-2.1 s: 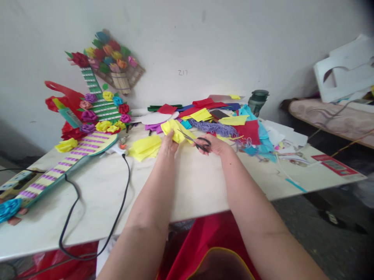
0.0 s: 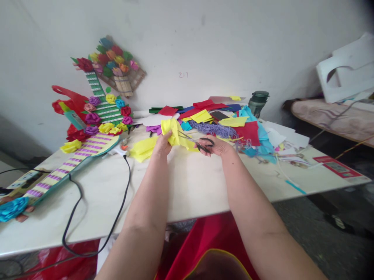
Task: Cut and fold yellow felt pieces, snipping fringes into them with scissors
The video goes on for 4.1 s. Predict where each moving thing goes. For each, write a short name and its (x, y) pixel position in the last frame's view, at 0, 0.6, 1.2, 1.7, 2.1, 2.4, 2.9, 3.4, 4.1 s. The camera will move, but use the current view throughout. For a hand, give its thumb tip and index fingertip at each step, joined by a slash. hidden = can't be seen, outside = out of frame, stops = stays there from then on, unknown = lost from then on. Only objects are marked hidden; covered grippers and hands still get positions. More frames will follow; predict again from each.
black-handled scissors: (199, 143) (200, 143) (197, 143) (196, 142) (192, 141) (191, 141) stops
right hand: (196, 141)/(195, 147) (198, 142)/(197, 148) (195, 141)/(195, 147) (193, 139)/(193, 146) (188, 138)/(189, 145) (185, 139)/(190, 144) (183, 138)/(188, 144) stops

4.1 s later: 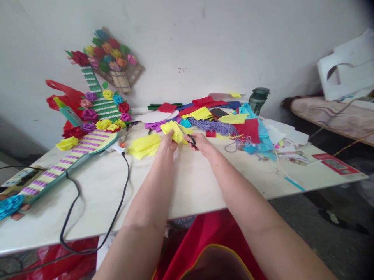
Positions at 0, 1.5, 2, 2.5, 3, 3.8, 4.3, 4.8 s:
folded yellow felt strip: (175, 132) (176, 132) (176, 133) (178, 135) (186, 135) (195, 150) stops
black-handled scissors: (189, 138) (190, 138) (190, 139) (209, 137) (209, 121) (204, 125) (199, 130) (203, 125)
left hand: (173, 129)/(172, 126) (173, 130)/(173, 126) (173, 130)/(173, 126) (173, 131)/(172, 127) (182, 132)/(183, 128) (190, 142)/(191, 134) (189, 140)/(191, 135) (187, 138)/(187, 137)
right hand: (182, 137)/(187, 141) (182, 136)/(188, 141) (183, 135)/(186, 143) (208, 137)/(203, 142) (199, 126)/(203, 122) (196, 133)/(198, 125) (193, 138)/(194, 128) (196, 130)/(199, 126)

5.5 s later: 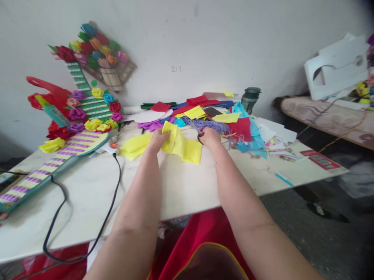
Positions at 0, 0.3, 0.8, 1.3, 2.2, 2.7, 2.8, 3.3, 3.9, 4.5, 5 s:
left hand: (173, 132)/(172, 133) (170, 135)/(170, 135) (166, 134)/(168, 134) (166, 133)/(167, 133) (165, 131)/(167, 130) (163, 130)/(163, 130) stops
right hand: (198, 139)/(203, 133) (202, 138)/(203, 136) (187, 146)/(190, 143) (186, 148)/(190, 145) (188, 147)/(187, 145) (209, 137)/(210, 135) (205, 137)/(206, 135) (204, 141)/(207, 138) (206, 135)/(205, 134) (201, 136)/(200, 134) (201, 136)/(199, 134)

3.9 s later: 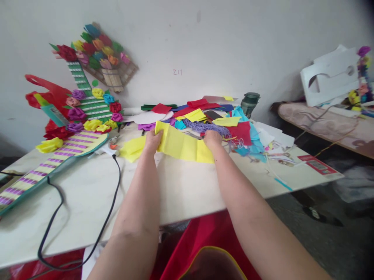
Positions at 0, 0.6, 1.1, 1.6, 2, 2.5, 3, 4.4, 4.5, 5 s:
folded yellow felt strip: (181, 145) (181, 147) (182, 148) (182, 147) (182, 148) hidden hidden (170, 142) stops
black-handled scissors: (199, 135) (198, 136) (197, 136) (197, 135) (202, 121) (191, 127) (187, 135) (186, 142) stops
right hand: (207, 137)/(206, 136) (201, 139)/(201, 136) (202, 138)/(200, 137) (202, 136)/(199, 135) (207, 125)/(204, 120) (190, 125)/(190, 125) (190, 140)/(191, 136) (179, 136)/(181, 146) stops

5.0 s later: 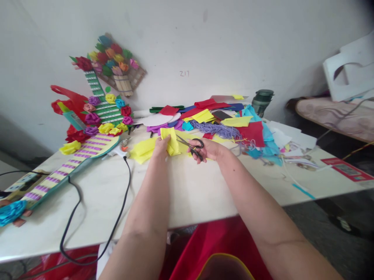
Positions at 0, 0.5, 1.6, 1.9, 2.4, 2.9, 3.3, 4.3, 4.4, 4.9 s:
right hand: (187, 140)/(188, 151) (184, 140)/(188, 151) (179, 142)/(185, 151) (176, 144)/(184, 149) (177, 143)/(184, 149) (178, 142)/(186, 149) (178, 142)/(183, 149) (179, 140)/(185, 147) stops

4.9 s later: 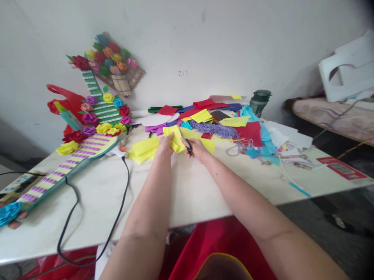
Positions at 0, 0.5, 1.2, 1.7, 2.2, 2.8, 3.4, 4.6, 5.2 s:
right hand: (179, 139)/(185, 145) (181, 138)/(186, 145) (181, 136)/(184, 139) (183, 135)/(186, 138) (183, 134)/(187, 138) (181, 135)/(188, 136) stops

